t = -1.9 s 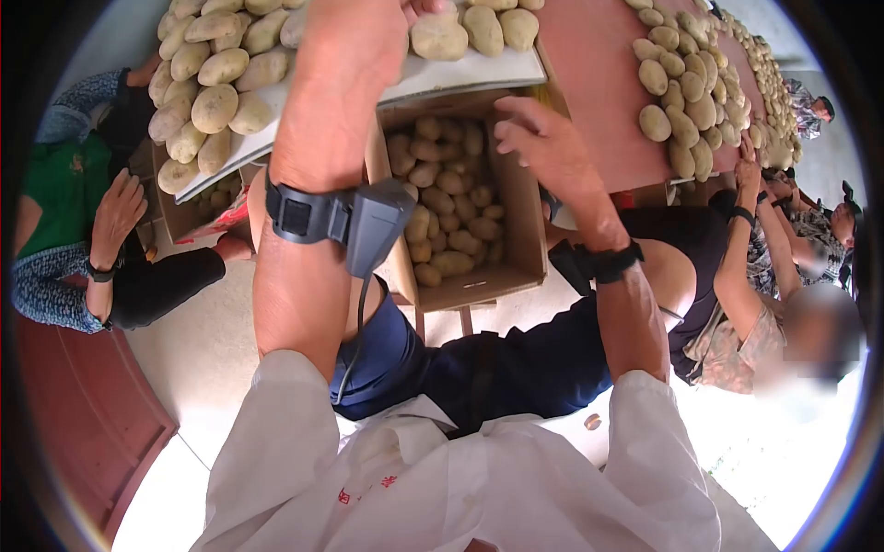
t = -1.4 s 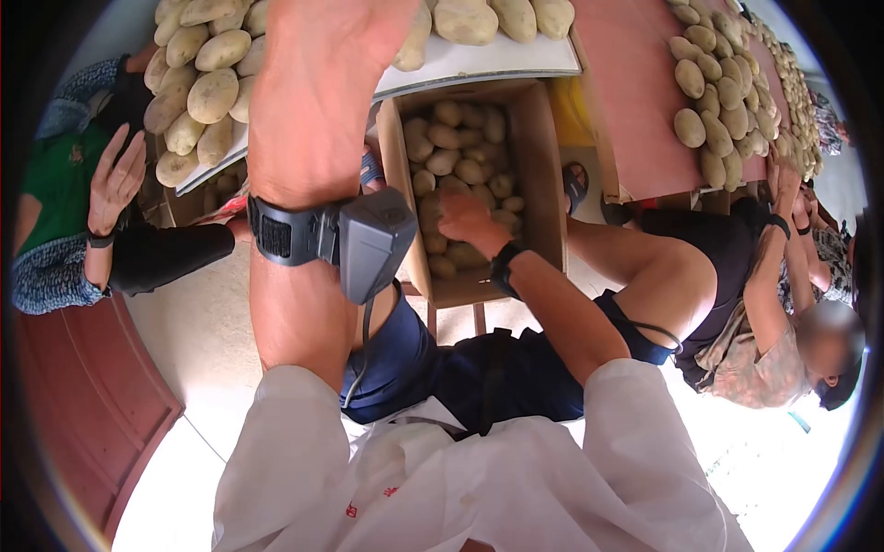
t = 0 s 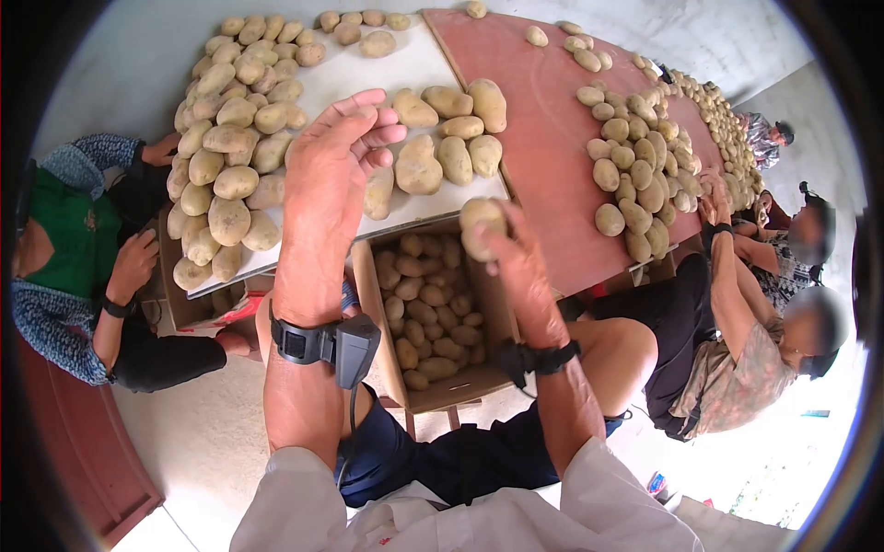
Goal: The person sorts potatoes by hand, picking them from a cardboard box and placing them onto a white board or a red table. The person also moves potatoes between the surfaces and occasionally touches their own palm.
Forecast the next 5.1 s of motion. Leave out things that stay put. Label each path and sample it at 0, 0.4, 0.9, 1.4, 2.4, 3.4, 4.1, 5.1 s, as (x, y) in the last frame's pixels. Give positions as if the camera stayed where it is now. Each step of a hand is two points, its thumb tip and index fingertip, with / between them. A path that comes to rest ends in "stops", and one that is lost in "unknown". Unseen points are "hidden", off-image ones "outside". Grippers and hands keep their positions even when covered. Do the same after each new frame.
pale oval potato: (482, 228) (534, 129) (533, 99) stops
left hand: (366, 112)/(379, 98) (366, 115)/(382, 101) (374, 113)/(386, 100) (365, 99)/(381, 98) (374, 110)/(384, 97) (373, 114)/(383, 103) (360, 107)/(375, 105) (508, 205)/(524, 189)
right hand: (485, 227)/(490, 203) (532, 123)/(534, 121) (528, 117)/(539, 111) (454, 256)/(452, 242) (430, 330)/(440, 309) (527, 121)/(533, 115) (490, 237)/(484, 224) (621, 142)/(539, 86)

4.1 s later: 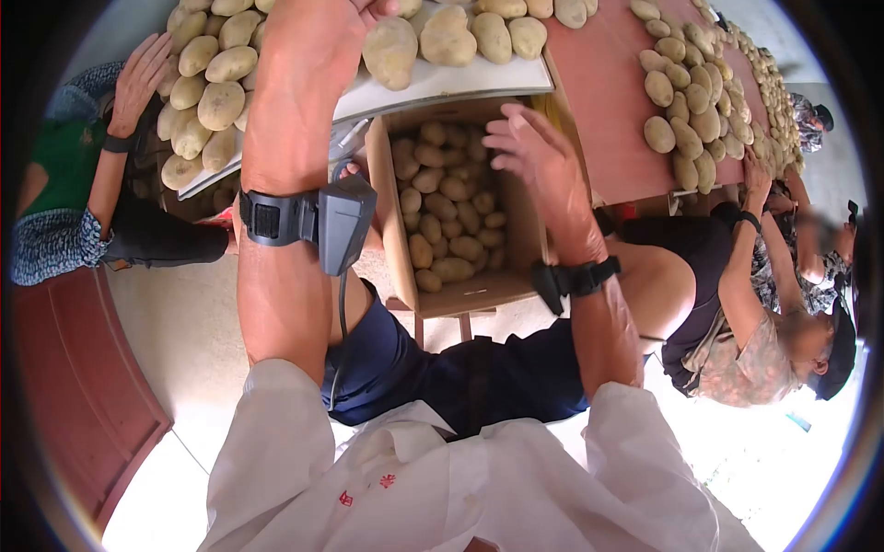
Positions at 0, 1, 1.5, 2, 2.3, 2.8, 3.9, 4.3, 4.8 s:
left hand: outside (554, 68)/(574, 59) (505, 60)/(529, 49) (503, 58)/(516, 46) (511, 66)/(542, 50) (504, 20)/(536, 30) (533, 27)/(553, 28) (529, 26)/(550, 20) (495, 13)/(531, 17)
right hand: (525, 119)/(517, 107) (695, 32)/outside (673, 9)/outside (672, 10)/outside (686, 18)/outside unknown

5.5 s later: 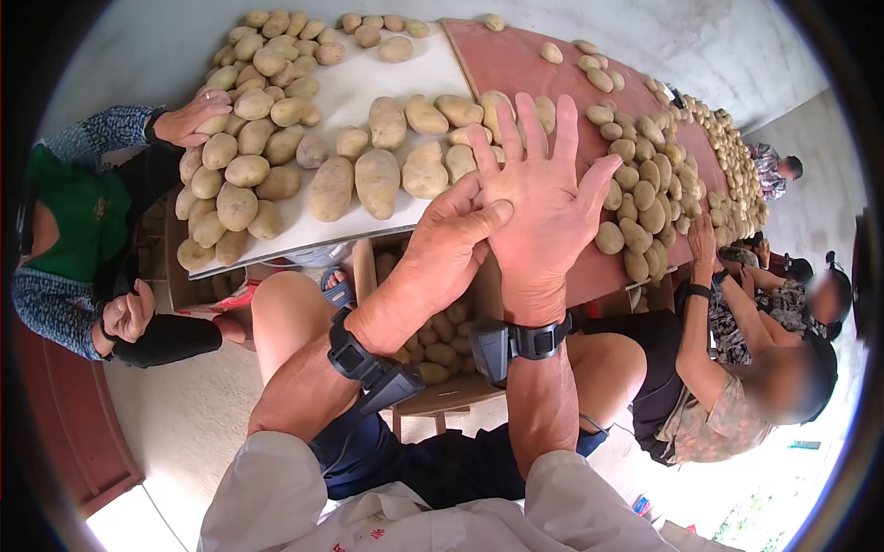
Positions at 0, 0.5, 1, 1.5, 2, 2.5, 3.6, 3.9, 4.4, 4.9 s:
left hand: (501, 196)/(513, 173) (466, 169)/(494, 166) (489, 183)/(502, 171) (478, 176)/(502, 172) (475, 166)/(497, 166) (483, 176)/(493, 178) (438, 139)/(446, 157) (454, 166)/(456, 155) (455, 164)/(459, 162) (446, 159)/(453, 156)
right hand: (624, 164)/(557, 98) (574, 184)/(535, 87) (615, 168)/(549, 95) (588, 182)/(548, 98) (585, 187)/(533, 111) (600, 184)/(537, 108) (576, 207)/(540, 154) (454, 432)/(414, 379) (457, 511)/(335, 538) (386, 487)/outside

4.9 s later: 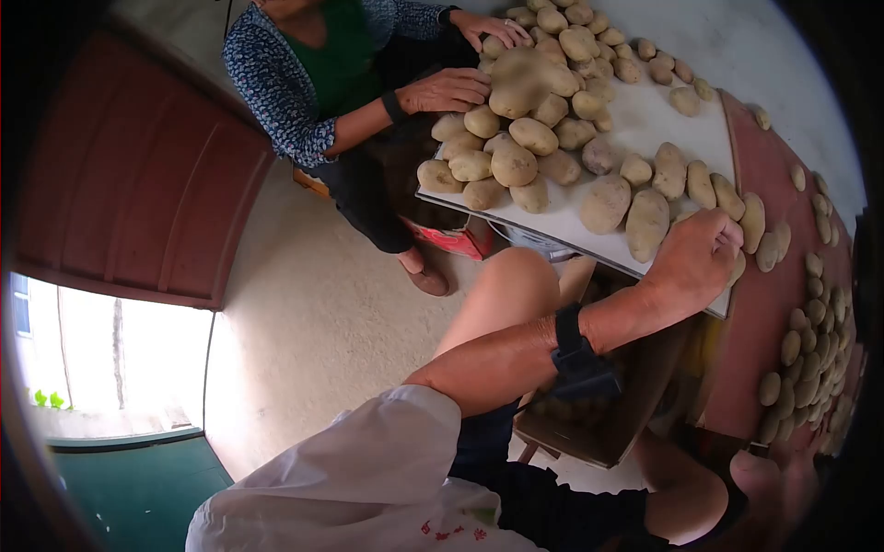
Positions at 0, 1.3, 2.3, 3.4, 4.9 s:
small pale potato: hidden hidden (772, 316) (788, 294) (788, 294)
left hand: (730, 243)/(731, 244) (711, 181)/(715, 183) (704, 186)/(707, 182) (716, 190)/(719, 190) (711, 200)/(720, 203)

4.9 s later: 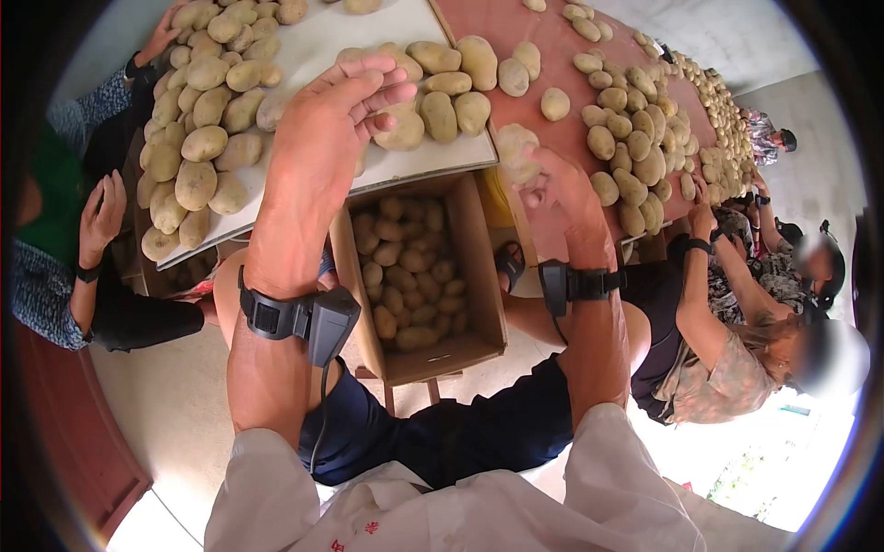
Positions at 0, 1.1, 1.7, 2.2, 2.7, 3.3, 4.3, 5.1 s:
yellowish oval potato: (517, 152) (550, 89) stops
large oblong potato: (416, 338) (416, 338) (416, 338) (407, 342) (414, 326) (569, 145) (555, 121) (564, 120)
right hand: (529, 150)/(510, 154) (454, 217)/(455, 204) (424, 338)/(422, 330) (421, 345)/(421, 336) (433, 331)/(420, 307) (565, 157)/(568, 146) (532, 139)/(544, 132) (474, 208)/(481, 185)

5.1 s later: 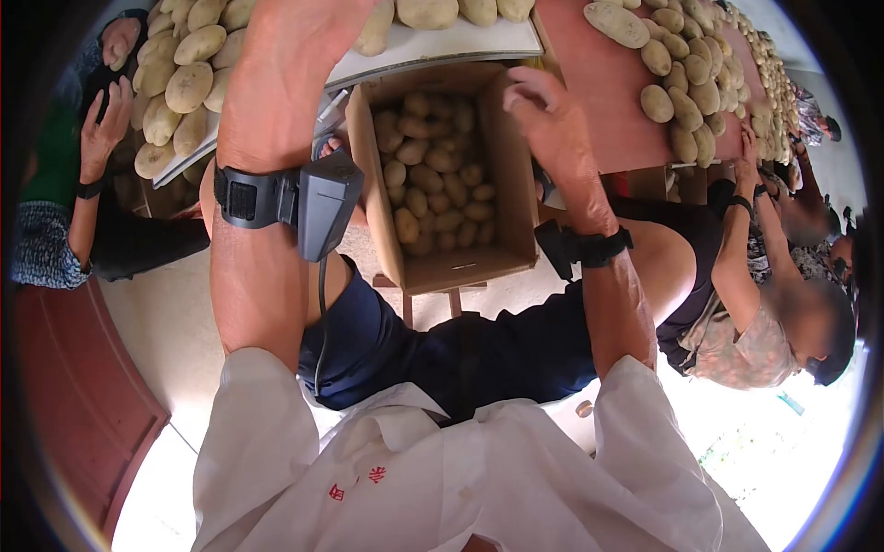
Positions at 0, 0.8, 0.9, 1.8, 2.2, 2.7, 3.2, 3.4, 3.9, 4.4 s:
small yellow potato: hidden hidden hidden hidden (419, 138) (504, 74) outside stops
round pinkish-brown potato: hidden hidden hidden hidden (413, 165) (490, 121) (580, 39) (585, 36) (580, 34) outside
right hand: (516, 95)/(524, 74) (425, 152)/(431, 122) (417, 137)/(428, 107) (401, 112)/(424, 96) (414, 141)/(414, 140) (503, 70)/(489, 69) (597, 5)/(574, 14) (599, 19)/(582, 18) (578, 22)/(568, 25) outside

